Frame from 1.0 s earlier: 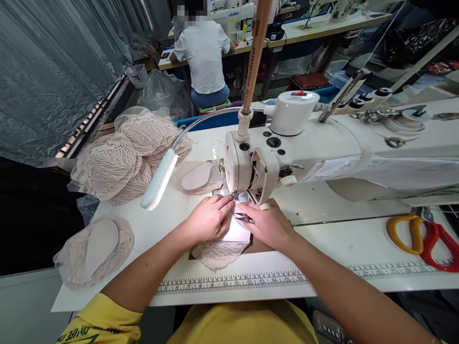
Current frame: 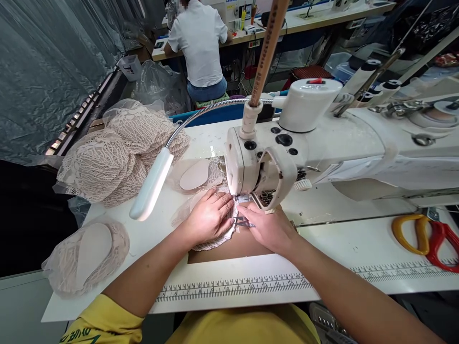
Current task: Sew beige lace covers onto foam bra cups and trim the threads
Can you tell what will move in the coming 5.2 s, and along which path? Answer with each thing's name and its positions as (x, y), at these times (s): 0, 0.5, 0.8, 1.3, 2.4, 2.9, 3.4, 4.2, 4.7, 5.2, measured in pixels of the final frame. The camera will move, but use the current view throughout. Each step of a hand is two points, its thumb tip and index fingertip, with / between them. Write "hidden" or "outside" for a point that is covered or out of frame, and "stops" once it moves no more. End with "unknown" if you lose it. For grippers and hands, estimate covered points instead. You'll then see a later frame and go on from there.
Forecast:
foam bra cup with beige lace cover: (209, 226) (209, 223) (210, 222) (211, 219) (215, 220) (215, 218) (215, 216) (226, 267) (234, 259) (235, 257)
small black thread snips: (245, 223) (242, 225) (242, 220) (242, 225) (244, 221) (244, 220) (244, 221) (252, 220) stops
left hand: (233, 219)/(235, 205) (234, 219)/(239, 210) (235, 216)/(237, 210) (232, 215)/(239, 207) (232, 213)/(234, 210) (231, 208)/(233, 205) (230, 208)/(232, 206) (225, 235)/(226, 215) (222, 238)/(218, 230) (217, 229)/(213, 231)
right hand: (247, 219)/(238, 214) (250, 219)/(239, 216) (249, 216)/(239, 210) (249, 219)/(237, 214) (253, 215)/(241, 209) (253, 214)/(239, 205) (255, 214)/(239, 204) (241, 221)/(232, 210) (247, 223)/(236, 209) (246, 220)/(240, 203)

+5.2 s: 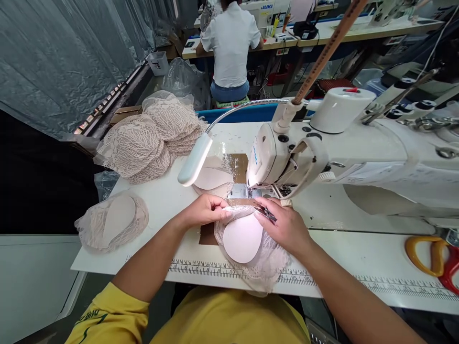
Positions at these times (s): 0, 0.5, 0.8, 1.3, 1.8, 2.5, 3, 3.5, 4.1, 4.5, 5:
foam bra cup with beige lace cover: (245, 243) (245, 246) (246, 246) (246, 247) (246, 246) (245, 246) (243, 245) (243, 246) (244, 247) (245, 247) (248, 253)
small black thread snips: (265, 213) (246, 216) (247, 216) (247, 216) (246, 217) (259, 217) (250, 216) (252, 215) (249, 215) (260, 218) (252, 222)
left hand: (233, 214)/(228, 218) (240, 216)/(237, 220) (241, 215)/(240, 221) (239, 213)/(240, 222) (241, 213)/(236, 225) (239, 217)/(234, 217) (242, 216)/(240, 221) (241, 215)/(243, 218) (244, 214)/(239, 224) (246, 216)/(240, 225) (245, 222)/(236, 229)
right hand: (259, 213)/(254, 198) (251, 221)/(244, 206) (252, 222)/(244, 206) (253, 221)/(246, 206) (253, 222)/(247, 207) (252, 216)/(248, 198) (252, 220)/(247, 204) (253, 218)/(247, 204) (253, 219)/(245, 206) (249, 219)/(248, 212) (250, 220)/(248, 223)

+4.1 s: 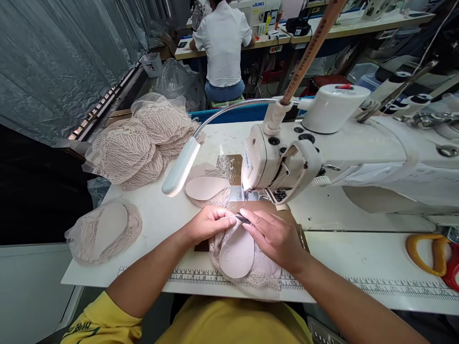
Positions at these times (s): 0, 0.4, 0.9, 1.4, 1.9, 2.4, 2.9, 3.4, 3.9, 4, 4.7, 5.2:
foam bra cup with beige lace cover: (240, 254) (241, 254) (244, 260) (243, 258) (243, 259) (243, 260) (240, 261) (238, 256) (231, 257) (229, 259) (204, 237) (249, 251)
foam bra cup with beige lace cover: (207, 187) (207, 187) (207, 187) (207, 187) (207, 187) (207, 187) (207, 187) (207, 187) (207, 187) (207, 187) (201, 191) (200, 230)
small black thread snips: (244, 220) (256, 223) (248, 226) (250, 223) (251, 226) (251, 226) (238, 254) (240, 251) (249, 225) (248, 224) (231, 237) (259, 255)
left hand: (239, 220)/(235, 230) (241, 222)/(236, 230) (241, 227)/(231, 234) (242, 225)/(240, 232) (241, 224)/(238, 231) (241, 227)/(236, 235) (239, 231)/(224, 226) (222, 210)/(211, 207) (223, 208)/(210, 206) (223, 209)/(210, 207) (192, 182)/(193, 182) (205, 200)/(201, 206)
right hand: (249, 224)/(240, 210) (245, 224)/(243, 217) (246, 225)/(244, 228) (246, 223)/(245, 228) (245, 225)/(243, 230) (247, 225)/(248, 230) (246, 249)/(241, 253) (244, 248)/(241, 253) (246, 229)/(235, 217) (242, 226)/(232, 214) (236, 239)/(223, 232) (258, 257)/(262, 263)

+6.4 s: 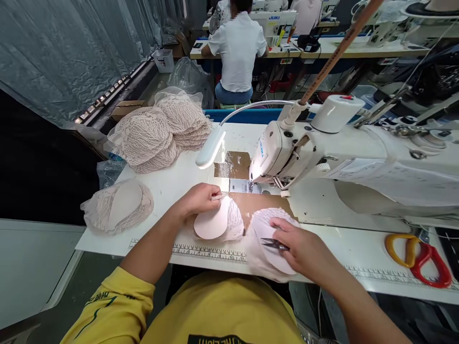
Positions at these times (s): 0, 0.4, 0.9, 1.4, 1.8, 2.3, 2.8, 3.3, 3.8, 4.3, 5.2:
foam bra cup with beige lace cover: (275, 245) (285, 252) (279, 250) (279, 250) (279, 250) (279, 250) (279, 250) (279, 250) (279, 245) (290, 246) (282, 252)
foam bra cup with beige lace cover: (216, 220) (218, 214) (217, 219) (220, 228) (221, 236) (222, 237) (223, 237) (222, 237) (223, 234) (234, 223) (228, 230)
small black thread snips: (275, 245) (300, 231) (252, 210) (254, 208) (256, 205) (253, 213) (249, 208) (249, 209) (263, 202) (275, 201) (253, 206)
left hand: (218, 202)/(216, 203) (220, 198)/(224, 193) (223, 200)/(225, 194) (242, 221)/(244, 206) (242, 213)/(239, 213) (243, 213)/(241, 215) (242, 212)/(242, 215) (243, 214)/(239, 218) (216, 217)/(228, 205) (238, 203)/(238, 188) (243, 212)/(246, 199)
right hand: (288, 249)/(279, 250) (288, 229)/(280, 225) (242, 212)/(246, 217) (242, 211)/(239, 207) (249, 207)/(243, 199) (245, 214)/(241, 209) (244, 210)/(242, 211) (244, 209)/(242, 209) (253, 205)/(251, 205) (266, 201)/(263, 212) (244, 207)/(244, 212)

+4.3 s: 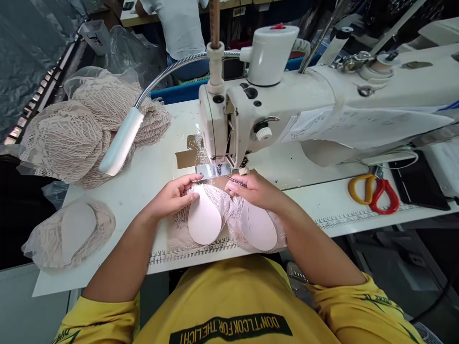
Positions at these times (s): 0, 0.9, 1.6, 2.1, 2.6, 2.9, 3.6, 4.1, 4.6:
foam bra cup with beige lace cover: (257, 226) (251, 233) stops
foam bra cup with beige lace cover: (202, 216) (195, 228) (192, 226) (193, 228) (193, 238) (193, 233) (182, 233) (189, 237) (195, 230)
small black thread snips: (239, 182) (218, 193) (218, 193) (215, 195) (214, 201) (233, 188) (247, 199) (207, 202) (215, 193)
left hand: (201, 194)/(203, 176) (206, 203)/(210, 187) (206, 198)/(207, 199) (208, 203)/(202, 209) (213, 212)/(200, 216) (192, 183)/(205, 194) (154, 171)/(188, 179) (183, 205)/(200, 186) (194, 206)/(194, 203)
right hand: (229, 184)/(230, 195) (208, 197)/(211, 201) (214, 196)/(207, 192) (210, 198)/(209, 199) (208, 203)/(209, 206) (217, 193)/(219, 188) (238, 204)/(246, 207) (196, 208)/(195, 199) (204, 202)/(206, 198)

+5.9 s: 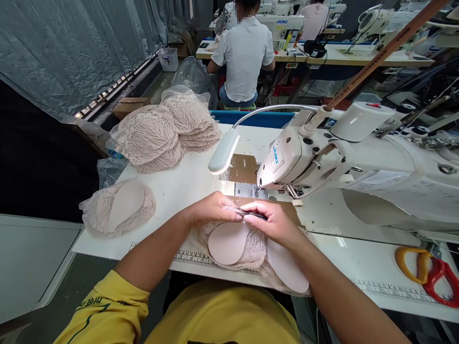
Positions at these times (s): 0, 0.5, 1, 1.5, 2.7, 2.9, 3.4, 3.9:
foam bra cup with beige lace cover: (232, 244) (231, 245) (236, 242) (235, 244) (239, 239) stops
small black thread snips: (250, 213) (247, 214) (253, 209) (248, 212) (258, 207) (259, 208) (260, 210) (252, 213)
left hand: (245, 219)/(232, 223) (243, 219)/(241, 219) (240, 214)/(241, 216) (242, 216)/(242, 218) (242, 208)/(237, 215) (243, 211)/(236, 216) (241, 212)/(227, 220) (242, 214)/(232, 222)
right hand: (245, 216)/(238, 211) (240, 217)/(236, 207) (246, 212)/(240, 207) (240, 215)/(236, 205) (248, 208)/(243, 203) (250, 208)/(241, 199) (250, 211)/(243, 202) (245, 215)/(236, 207)

